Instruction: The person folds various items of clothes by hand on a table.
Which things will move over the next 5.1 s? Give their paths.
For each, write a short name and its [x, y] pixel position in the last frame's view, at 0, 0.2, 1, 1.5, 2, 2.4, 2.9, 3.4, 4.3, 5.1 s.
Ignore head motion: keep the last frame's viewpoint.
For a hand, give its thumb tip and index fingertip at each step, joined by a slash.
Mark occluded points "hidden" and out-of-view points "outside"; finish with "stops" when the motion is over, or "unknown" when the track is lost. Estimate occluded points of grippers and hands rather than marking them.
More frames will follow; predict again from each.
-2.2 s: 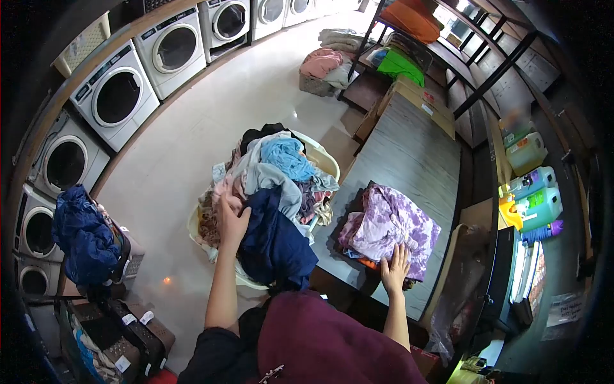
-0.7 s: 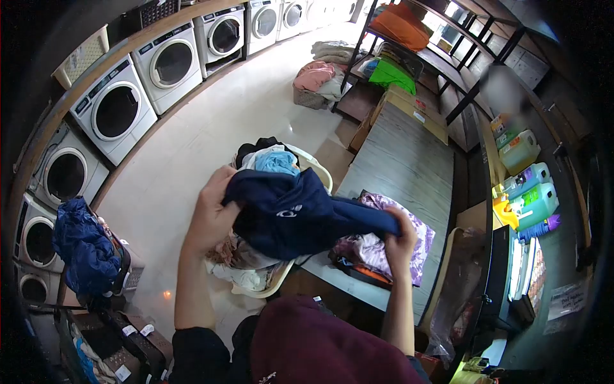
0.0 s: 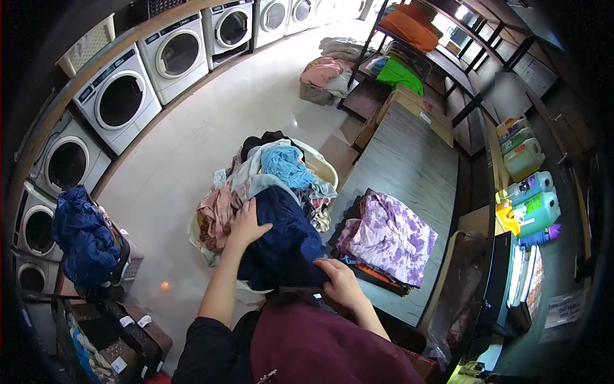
navy blue shorts with white logo: [283, 245] [287, 244] [328, 269] [320, 277] [325, 277] [305, 257] [321, 258] [324, 207] [436, 193] [462, 212]
left hand: [269, 228]/[254, 199] [265, 227]/[245, 210] [329, 286]/[314, 279] [318, 243]/[335, 263] [332, 258]/[336, 266] [260, 217]/[261, 211] [260, 225]/[273, 232] [238, 147]/[253, 144] [354, 62]/[356, 59] [444, 145]/[438, 124]
right hand: [330, 281]/[319, 261] [347, 280]/[343, 259] [320, 274]/[319, 264] [329, 263]/[343, 240] [340, 265]/[333, 243] [358, 276]/[352, 269] [404, 251]/[400, 245] [446, 223]/[441, 221] [483, 225]/[483, 218] [512, 237]/[518, 230]

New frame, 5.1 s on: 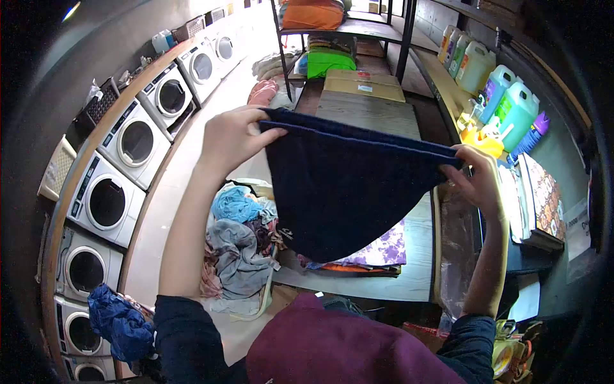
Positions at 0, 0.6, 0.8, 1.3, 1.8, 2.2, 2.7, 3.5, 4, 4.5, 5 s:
navy blue shorts with white logo: [341, 182] [363, 207] [347, 232] [347, 229] [342, 225] [306, 229] [302, 238] [292, 247] [287, 157] [349, 221] [353, 230]
left hand: [279, 132]/[264, 118] [282, 162]/[286, 169] [285, 222]/[283, 221] [302, 246]/[289, 238] [341, 242]/[325, 222] [330, 240]/[333, 228] [314, 248]/[316, 234] [278, 274]/[293, 261] [256, 188]/[260, 188] [316, 237]/[313, 239] [309, 242]/[306, 240]
right hand: [453, 169]/[458, 155] [337, 261]/[333, 234] [342, 254]/[343, 237] [385, 234]/[400, 232] [394, 229]/[404, 226] [314, 203]/[318, 189] [312, 196]/[325, 191] [310, 204]/[313, 191] [349, 135]/[369, 122] [392, 242]/[403, 242] [397, 257]/[404, 252]

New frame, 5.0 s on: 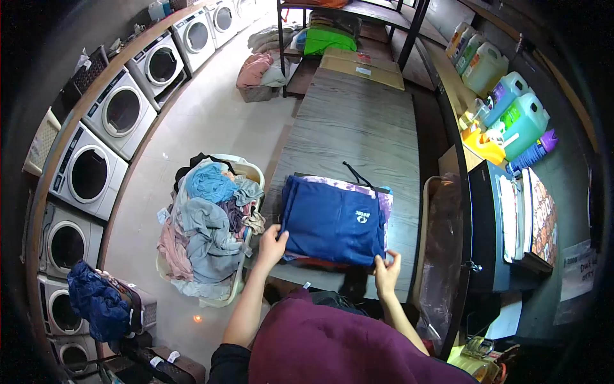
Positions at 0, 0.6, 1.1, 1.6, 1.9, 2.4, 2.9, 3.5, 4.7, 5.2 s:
light gray-blue shirt: [210, 237] [210, 237] [210, 237] [210, 237] [210, 237] [210, 237] [210, 237] [210, 237] [208, 237] [203, 224]
left hand: [285, 230]/[282, 227] [280, 238]/[272, 227] [328, 227]/[316, 203] [326, 231]/[312, 205] [365, 259]/[367, 229] [358, 267]/[369, 245] [358, 271]/[363, 249] [320, 243]/[310, 219] [200, 241]/[205, 240] [195, 236]/[212, 234]
right hand: [378, 255]/[386, 251] [382, 248]/[388, 241] [349, 223]/[360, 203] [383, 217]/[391, 204] [379, 222]/[384, 216] [377, 215]/[382, 216] [357, 216]/[366, 199] [347, 222]/[359, 201] [330, 234]/[346, 214] [221, 255]/[229, 227]

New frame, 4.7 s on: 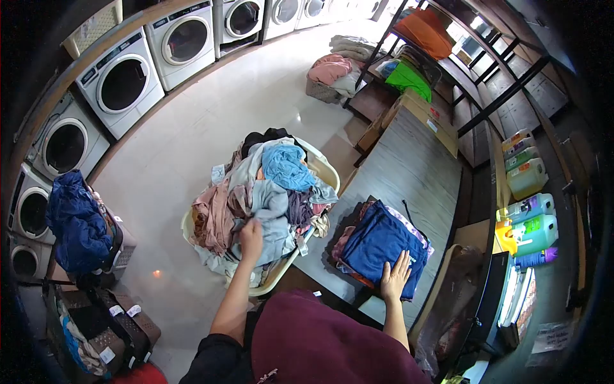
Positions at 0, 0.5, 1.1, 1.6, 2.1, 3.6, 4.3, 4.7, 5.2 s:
light gray-blue shirt: [267, 219] [305, 215] [370, 238] [399, 262] [374, 252] [412, 258] [402, 249] [404, 254] [408, 275]
left hand: [260, 221]/[261, 221] [324, 232]/[330, 234] [254, 233]/[256, 231] [326, 269]/[332, 252] [274, 203]/[291, 203] [393, 299]/[400, 287] [367, 271]/[368, 268] [380, 284]/[379, 282] [359, 275]/[376, 267]
right hand: [388, 263]/[405, 252] [304, 252]/[318, 226] [480, 249]/[468, 243] [515, 282]/[506, 259] [505, 237]/[499, 226] [430, 289]/[431, 280] [394, 282]/[405, 275] [382, 294]/[379, 289] [437, 317]/[445, 307]

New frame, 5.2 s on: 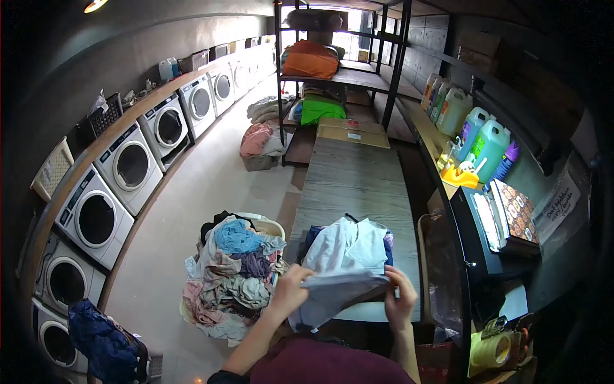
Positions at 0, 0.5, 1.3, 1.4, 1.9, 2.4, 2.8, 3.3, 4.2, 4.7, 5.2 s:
light gray-blue shirt: [343, 267] [352, 259] [352, 244] [350, 230] [334, 266] [335, 263] [328, 275] [344, 279] [338, 274] [328, 237] [318, 281]
left hand: [303, 286]/[311, 274] [341, 281]/[342, 277] [335, 260]/[333, 246] [320, 230]/[316, 221] [318, 278]/[316, 269] [301, 239]/[298, 231] [309, 280]/[308, 273] [289, 275]/[291, 271] [325, 263]/[332, 262] [196, 225]/[194, 219] [265, 265]/[273, 270]
right hand: [393, 286]/[389, 273] [355, 296]/[349, 290] [348, 246]/[361, 226] [360, 238]/[368, 222] [370, 256]/[376, 240] [371, 253]/[375, 238] [352, 259]/[356, 243] [376, 255]/[379, 241] [387, 224]/[380, 220] [456, 238]/[457, 221] [376, 255]/[367, 263]

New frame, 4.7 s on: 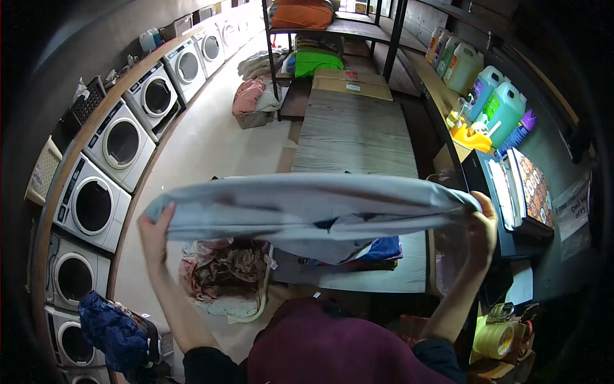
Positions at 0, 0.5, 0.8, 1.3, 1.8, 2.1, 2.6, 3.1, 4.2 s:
light gray-blue shirt: [321, 211] [315, 254] [308, 249] [298, 254] [339, 184] [349, 243] [353, 245] [352, 238] [344, 237]
left hand: [171, 207]/[169, 199] [257, 237]/[266, 240] [228, 238]/[223, 227] [185, 203]/[184, 189] [205, 179]/[209, 172] [270, 276]/[268, 269] [344, 210]/[342, 208] [341, 210]/[336, 210] [350, 215]/[349, 217]
right hand: [472, 213]/[473, 193] [379, 225]/[369, 232] [382, 217]/[378, 216] [431, 166]/[433, 153] [487, 162]/[488, 151] [431, 257]/[431, 253] [358, 220]/[370, 215] [363, 210]/[368, 211] [355, 217]/[356, 216]

